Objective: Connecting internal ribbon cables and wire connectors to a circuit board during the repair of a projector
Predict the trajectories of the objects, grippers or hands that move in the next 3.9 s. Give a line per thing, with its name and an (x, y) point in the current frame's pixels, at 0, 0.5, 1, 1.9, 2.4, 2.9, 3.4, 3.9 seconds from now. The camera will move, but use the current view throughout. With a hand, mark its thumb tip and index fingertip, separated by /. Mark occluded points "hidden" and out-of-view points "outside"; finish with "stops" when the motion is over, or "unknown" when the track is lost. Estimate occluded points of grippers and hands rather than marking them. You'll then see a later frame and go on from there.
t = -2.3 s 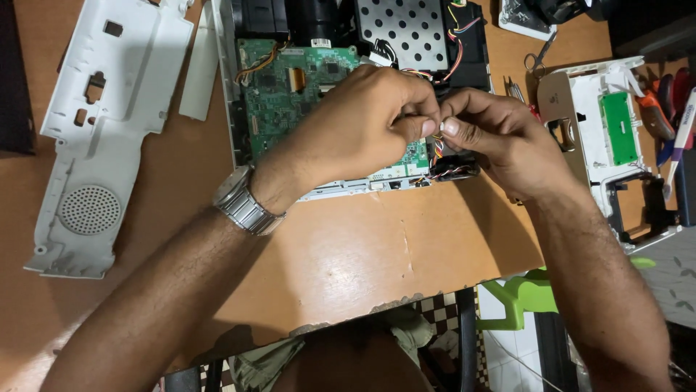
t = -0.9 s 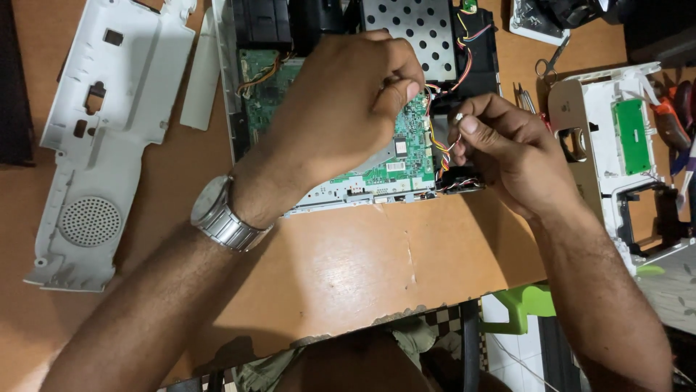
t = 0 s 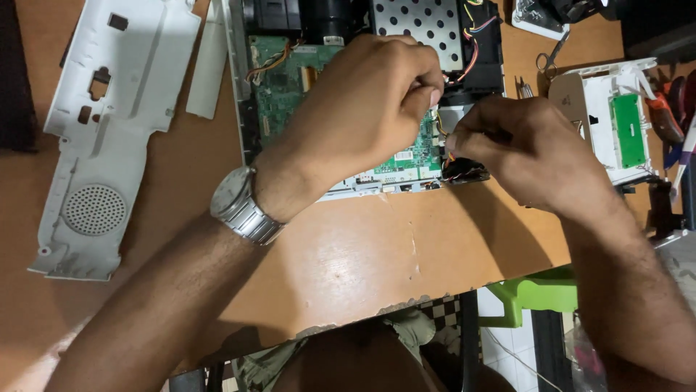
yellow and orange wires with small white plug: (447, 146) (443, 146) hidden hidden hidden (442, 125) stops
left hand: (425, 92)/(424, 105) (427, 90)/(426, 105) (409, 133)/(427, 124) (397, 133)/(401, 143) (389, 124)/(399, 117) (376, 106)/(369, 132) (380, 109)/(376, 130) (380, 112)/(382, 134)
right hand: (457, 143)/(451, 152) (455, 136)/(453, 155) (453, 137)/(472, 166) (447, 143)/(487, 164) (441, 142)/(444, 140) (445, 94)/(442, 114) (441, 99)/(440, 116) (442, 116)/(447, 100)

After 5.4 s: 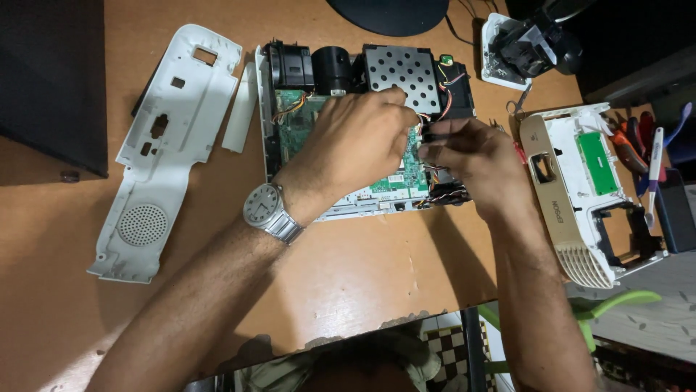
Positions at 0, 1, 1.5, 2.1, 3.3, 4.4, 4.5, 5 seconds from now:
yellow and orange wires with small white plug: (424, 156) (435, 140) (423, 146) (423, 151) (428, 149) (432, 152) (428, 150) (429, 137)
left hand: (394, 132)/(402, 138) (401, 138)/(406, 145) (390, 136)/(415, 124) (383, 137)/(423, 109) (424, 136)/(444, 107) (430, 137)/(446, 96) (430, 131)/(449, 95) (421, 134)/(447, 99)
right hand: (417, 154)/(429, 132) (428, 144)/(433, 127) (439, 136)/(432, 131) (425, 142)/(425, 155) (428, 154)/(426, 139) (430, 153)/(433, 124) (433, 148)/(434, 126) (429, 128)/(450, 109)

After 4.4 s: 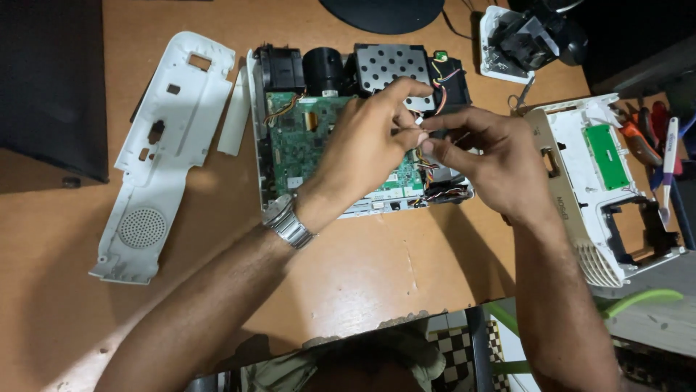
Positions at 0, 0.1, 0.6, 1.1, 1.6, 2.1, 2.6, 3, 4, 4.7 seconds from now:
yellow and orange wires with small white plug: (422, 150) (419, 149) (420, 136) (419, 133) (419, 143) (417, 142) (413, 152) (415, 155) (417, 155) (424, 145)
left hand: (420, 135)/(434, 93) (419, 130)/(437, 92) (410, 132)/(436, 97) (404, 120)/(425, 85) (403, 136)/(431, 110) (403, 143)/(423, 116) (386, 146)/(424, 108) (385, 130)/(417, 104) (380, 74)/(406, 59) (398, 134)/(397, 125)
right hand: (420, 152)/(422, 122) (423, 147)/(424, 124) (419, 126)/(442, 106) (427, 128)/(423, 130) (423, 141)/(414, 153) (418, 141)/(424, 135) (420, 139)/(420, 147) (418, 138)/(418, 146) (418, 140)/(415, 145) (419, 125)/(413, 122)

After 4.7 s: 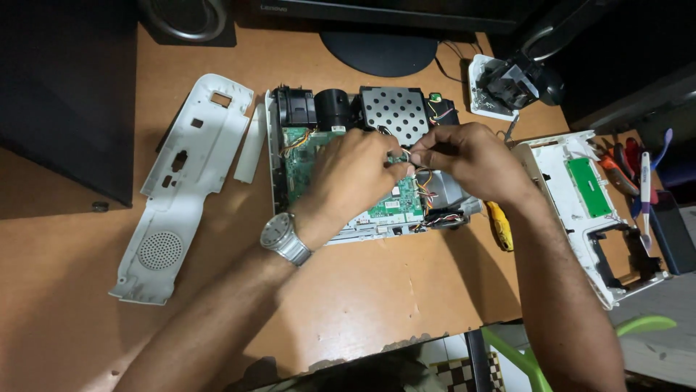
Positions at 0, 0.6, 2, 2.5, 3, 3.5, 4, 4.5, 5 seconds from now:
left hand: (400, 167)/(398, 159) (389, 152)/(392, 160) (378, 124)/(378, 132) (382, 129)/(384, 132) (384, 136)/(386, 143) (385, 150)/(390, 156) (391, 147)/(391, 154) (393, 148)/(389, 153) (378, 142)/(382, 153)

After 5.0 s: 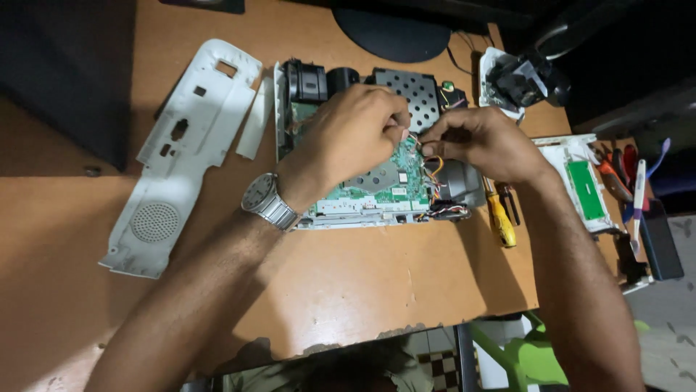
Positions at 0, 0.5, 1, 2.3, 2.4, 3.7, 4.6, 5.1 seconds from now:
red and white wires with small plug: (416, 140) (408, 143) (404, 142) (400, 133) (399, 133) (395, 133) (402, 133) (402, 136)
left hand: (394, 127)/(397, 139) (383, 111)/(388, 129) (383, 110)/(390, 126) (386, 111)/(390, 121) (392, 113)/(389, 121) (388, 108)/(382, 120) (385, 104)/(378, 121) (384, 106)/(377, 123)
right hand: (427, 156)/(422, 146) (424, 152)/(412, 150) (415, 155)/(405, 150) (414, 142)/(400, 130) (413, 145)/(404, 132) (412, 132)/(434, 136) (406, 139)/(402, 130) (403, 136)/(401, 131)

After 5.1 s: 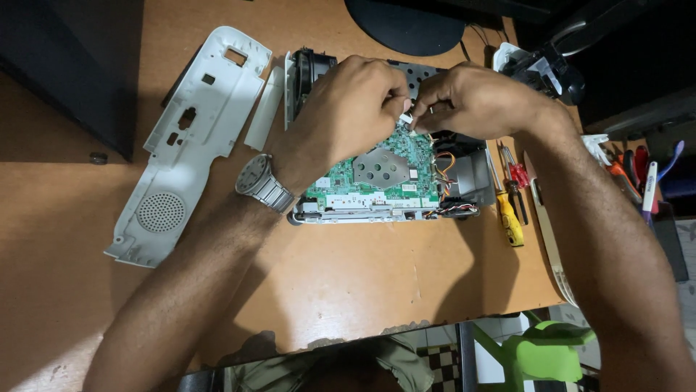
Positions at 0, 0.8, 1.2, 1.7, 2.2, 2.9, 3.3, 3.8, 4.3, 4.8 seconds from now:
red and white wires with small plug: (414, 130) (415, 131) (423, 130) (428, 137) stops
black wires with wide white plug: (406, 118) (408, 121) (411, 117) (420, 126) (415, 125) (420, 129) (406, 117) stops
left hand: (398, 99)/(390, 115) (405, 106)/(401, 120) (402, 105)/(406, 115) (407, 133)/(411, 129) (399, 124)/(404, 134) (410, 125)/(400, 129) (399, 100)/(393, 108) (408, 89)/(387, 96) (408, 92)/(388, 98) (389, 110)/(385, 122)
right hand: (415, 130)/(413, 125) (424, 126)/(437, 128) (427, 125)/(423, 122) (422, 126)/(423, 128) (422, 126)/(420, 114) (422, 128)/(420, 129) (418, 127)/(430, 126) (420, 143)/(424, 125) (415, 140)/(418, 127) (416, 130)/(418, 121)

